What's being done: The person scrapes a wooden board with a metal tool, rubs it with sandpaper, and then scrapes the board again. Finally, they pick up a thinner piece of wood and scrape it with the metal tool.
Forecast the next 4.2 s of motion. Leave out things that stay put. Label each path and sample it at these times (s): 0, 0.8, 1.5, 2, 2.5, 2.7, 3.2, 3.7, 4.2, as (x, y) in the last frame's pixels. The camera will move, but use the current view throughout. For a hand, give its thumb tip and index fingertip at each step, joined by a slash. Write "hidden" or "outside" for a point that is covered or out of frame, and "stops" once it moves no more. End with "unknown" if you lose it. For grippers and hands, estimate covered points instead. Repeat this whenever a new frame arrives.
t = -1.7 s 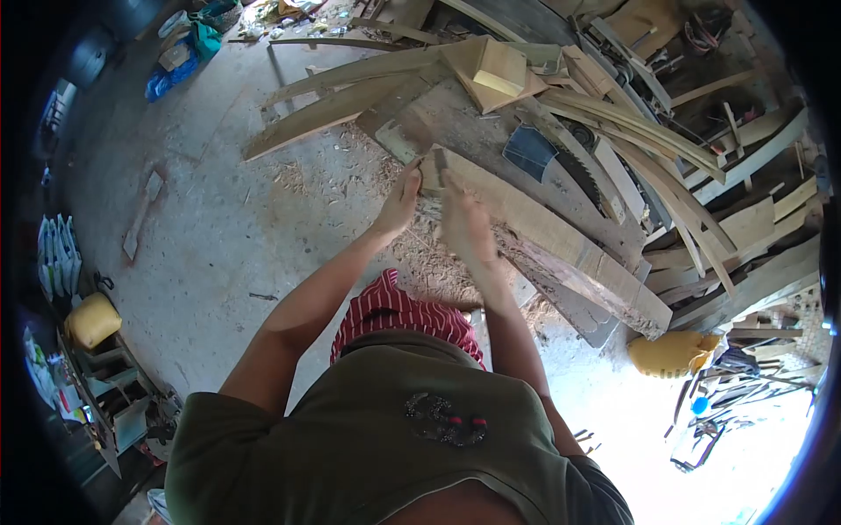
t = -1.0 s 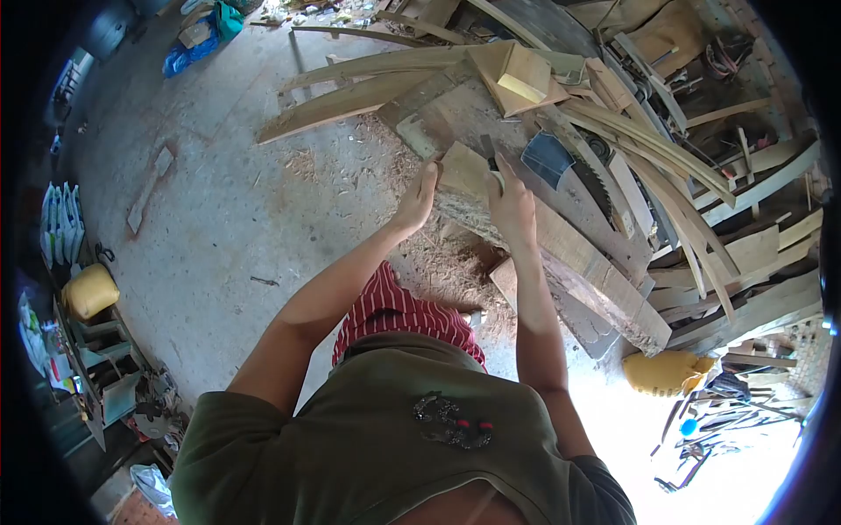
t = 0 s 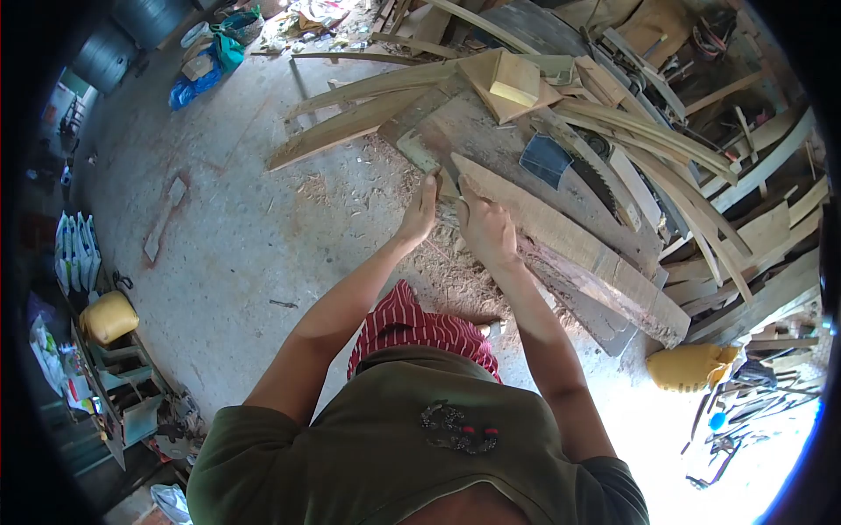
metal scraping blade with pale handle: (453, 179) (482, 215) (495, 197) (437, 196) (462, 166) (454, 170) (430, 202) (499, 204) (465, 223)
left hand: (432, 176)/(438, 167) (434, 177)/(440, 168) (420, 175)/(438, 174) (412, 175)/(436, 173) stops
right hand: (467, 202)/(474, 178) (486, 246)/(498, 221) (491, 217)/(505, 188) (463, 219)/(467, 190) (473, 191)/(475, 178) (468, 193)/(471, 185) (451, 218)/(454, 206) (490, 240)/(490, 216) (464, 241)/(473, 207)

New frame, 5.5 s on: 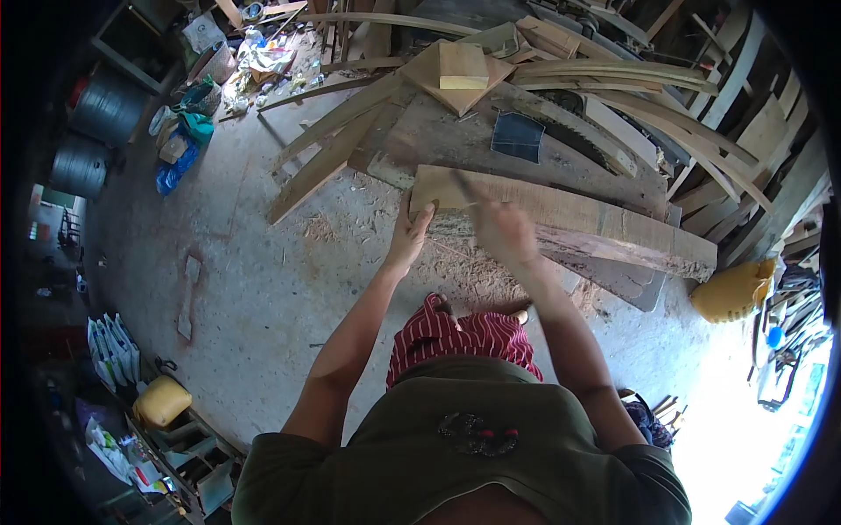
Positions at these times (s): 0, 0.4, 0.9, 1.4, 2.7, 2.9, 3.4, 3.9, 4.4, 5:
metal scraping blade with pale handle: (465, 189) (448, 193) (537, 178) (474, 173) (503, 207) (596, 170) (608, 173) (605, 171) (596, 173) (595, 186)
left hand: (433, 203)/(416, 189) (431, 204)/(417, 187) (430, 204)/(416, 187) (430, 204)/(416, 187) (396, 225)/(396, 208) (487, 238)/(485, 220) (522, 230)/(517, 227) (356, 147)/(343, 148) (542, 247)/(544, 232) (466, 268)/(447, 256)
right hand: (478, 206)/(475, 175) (461, 209)/(456, 186) (540, 188)/(531, 183) (487, 184)/(483, 179) (505, 231)/(511, 197) (589, 190)/(600, 165) (601, 186)/(614, 167) (598, 191)/(614, 168) (591, 197)/(604, 171) (592, 204)/(602, 175)

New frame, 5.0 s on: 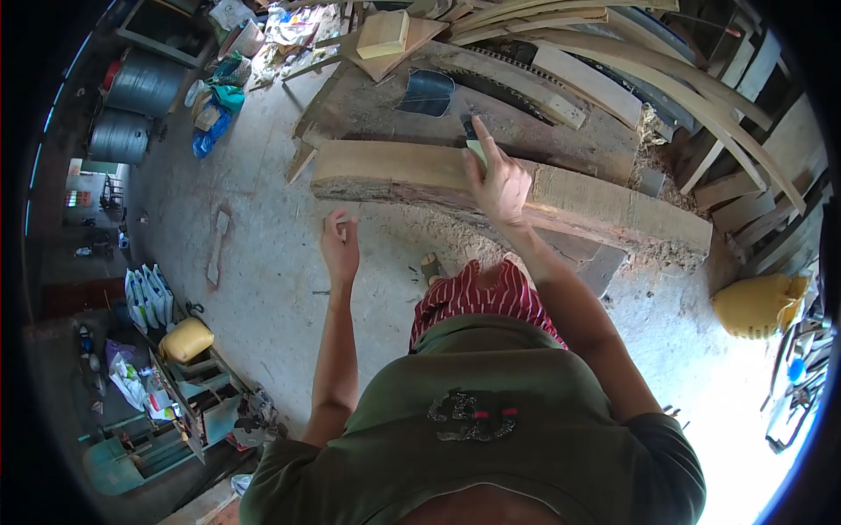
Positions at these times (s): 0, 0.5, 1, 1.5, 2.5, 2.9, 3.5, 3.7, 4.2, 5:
long curved wooden board: (519, 188) (519, 188) (514, 197) (510, 176) (517, 211) (525, 214) (522, 194) (538, 190) (527, 189) (524, 188)
metal scraping blade with pale handle: (470, 131) (622, 154) hidden hidden hidden (713, 259) (727, 251) (706, 244) (642, 220) (667, 238)
left hand: (357, 219)/(344, 208) (303, 181)/(324, 186) (323, 136)/(322, 157) (270, 134)/(300, 127) (283, 160)/(302, 159) (297, 167)/(318, 165) (298, 182)/(310, 176) (323, 165)/(294, 162) (454, 155)/(449, 139) (453, 152)/(447, 138)
right hand: (469, 153)/(480, 118) (622, 174)/(633, 152) (714, 227)/(712, 253) (735, 239)/(717, 238) (708, 269)/(697, 247) (703, 264)/(691, 251) (716, 259)/(724, 260) (700, 264)/(713, 249) (634, 253)/(644, 227) (658, 266)/(667, 242)

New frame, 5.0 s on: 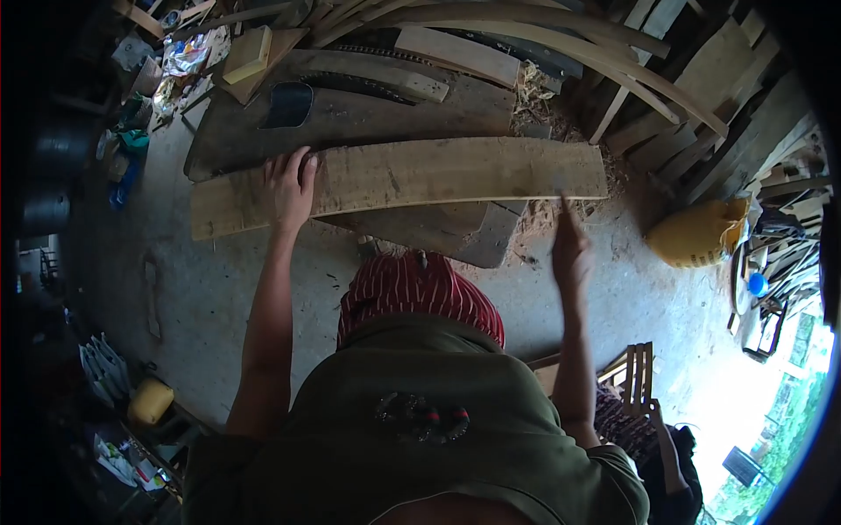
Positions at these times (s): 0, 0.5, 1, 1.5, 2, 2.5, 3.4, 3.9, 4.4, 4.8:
long curved wooden board: (397, 175) (398, 173) (395, 176) (347, 189) (355, 197) (412, 186) (404, 176) (418, 174) (431, 171) (439, 165)
metal scraping blade with pale handle: (561, 190) (568, 184) (486, 178) (294, 175) (422, 173) (512, 171) (580, 183) (564, 181) (571, 187) (532, 189)
left hand: (311, 159)/(305, 146) (313, 159)/(306, 147) (314, 164)/(306, 148) (228, 183)/(230, 166) (233, 181)/(235, 168) (383, 189)/(385, 157) (443, 186)/(445, 154) (444, 183)/(449, 155) (451, 182)/(453, 155) (450, 159)/(443, 142)
right hand: (558, 222)/(562, 195) (571, 212)/(574, 188) (491, 195)/(490, 164) (307, 201)/(298, 173) (417, 198)/(421, 164) (522, 205)/(520, 172) (566, 205)/(570, 179) (562, 214)/(566, 186) (571, 211)/(578, 180) (538, 221)/(538, 189)

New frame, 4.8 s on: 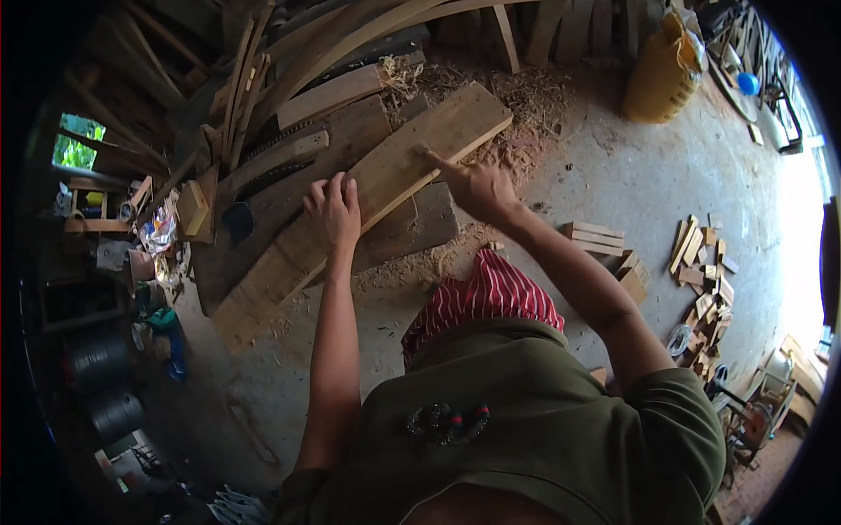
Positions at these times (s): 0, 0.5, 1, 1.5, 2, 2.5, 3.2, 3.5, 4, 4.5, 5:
metal scraping blade with pale handle: (428, 155) (481, 128) (480, 134) (476, 129) (494, 126) (511, 100) (476, 97) (473, 98) (447, 116) (479, 97) (478, 96)
right hand: (454, 175)/(435, 150) (493, 149)/(486, 124) (498, 154)/(485, 126) (493, 150)/(481, 125) (509, 146)/(498, 123) (517, 118)/(510, 91) (495, 124)/(496, 129) (489, 124)/(490, 130) (473, 138)/(488, 146) (498, 114)/(482, 100) (498, 113)/(482, 94)

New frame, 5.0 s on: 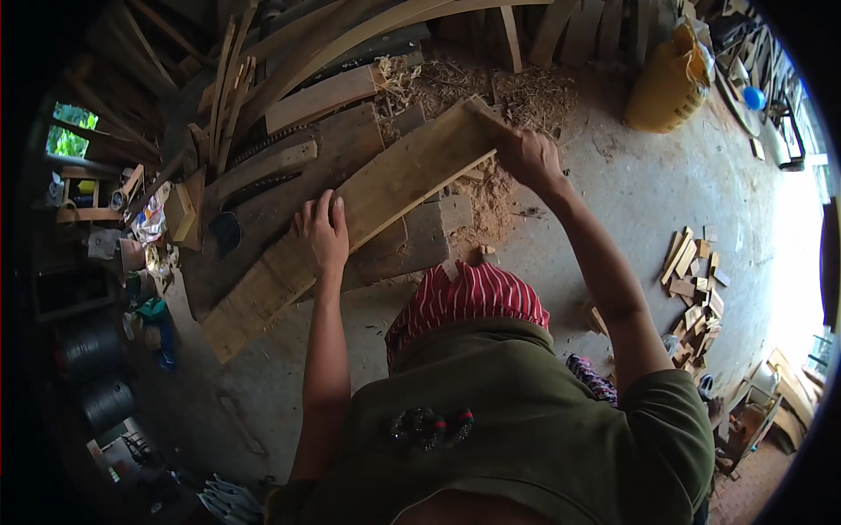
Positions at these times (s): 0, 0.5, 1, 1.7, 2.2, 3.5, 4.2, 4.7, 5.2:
long curved wooden board: (351, 207) (352, 208) (353, 211) (355, 208) (348, 219) (335, 230) (327, 232) (320, 240) (316, 244)
metal scraping blade with pale handle: (478, 113) (500, 100) (499, 142) (492, 139) (489, 110) (478, 111) (474, 91) (445, 126) (399, 157)
left hand: (337, 200)/(328, 191) (337, 200)/(328, 190) (338, 201)/(329, 189) (354, 181)/(348, 175) (353, 181)/(345, 178) (355, 179)/(346, 177) (353, 182)/(343, 177) (355, 187)/(340, 177) (352, 191)/(338, 176)
right hand: (498, 133)/(483, 110) (520, 116)/(507, 96) (529, 156)/(510, 139) (521, 138)/(502, 133) (515, 116)/(495, 108) (507, 109)/(487, 101) (491, 107)/(471, 86) (469, 143)/(454, 125) (444, 171)/(439, 158)

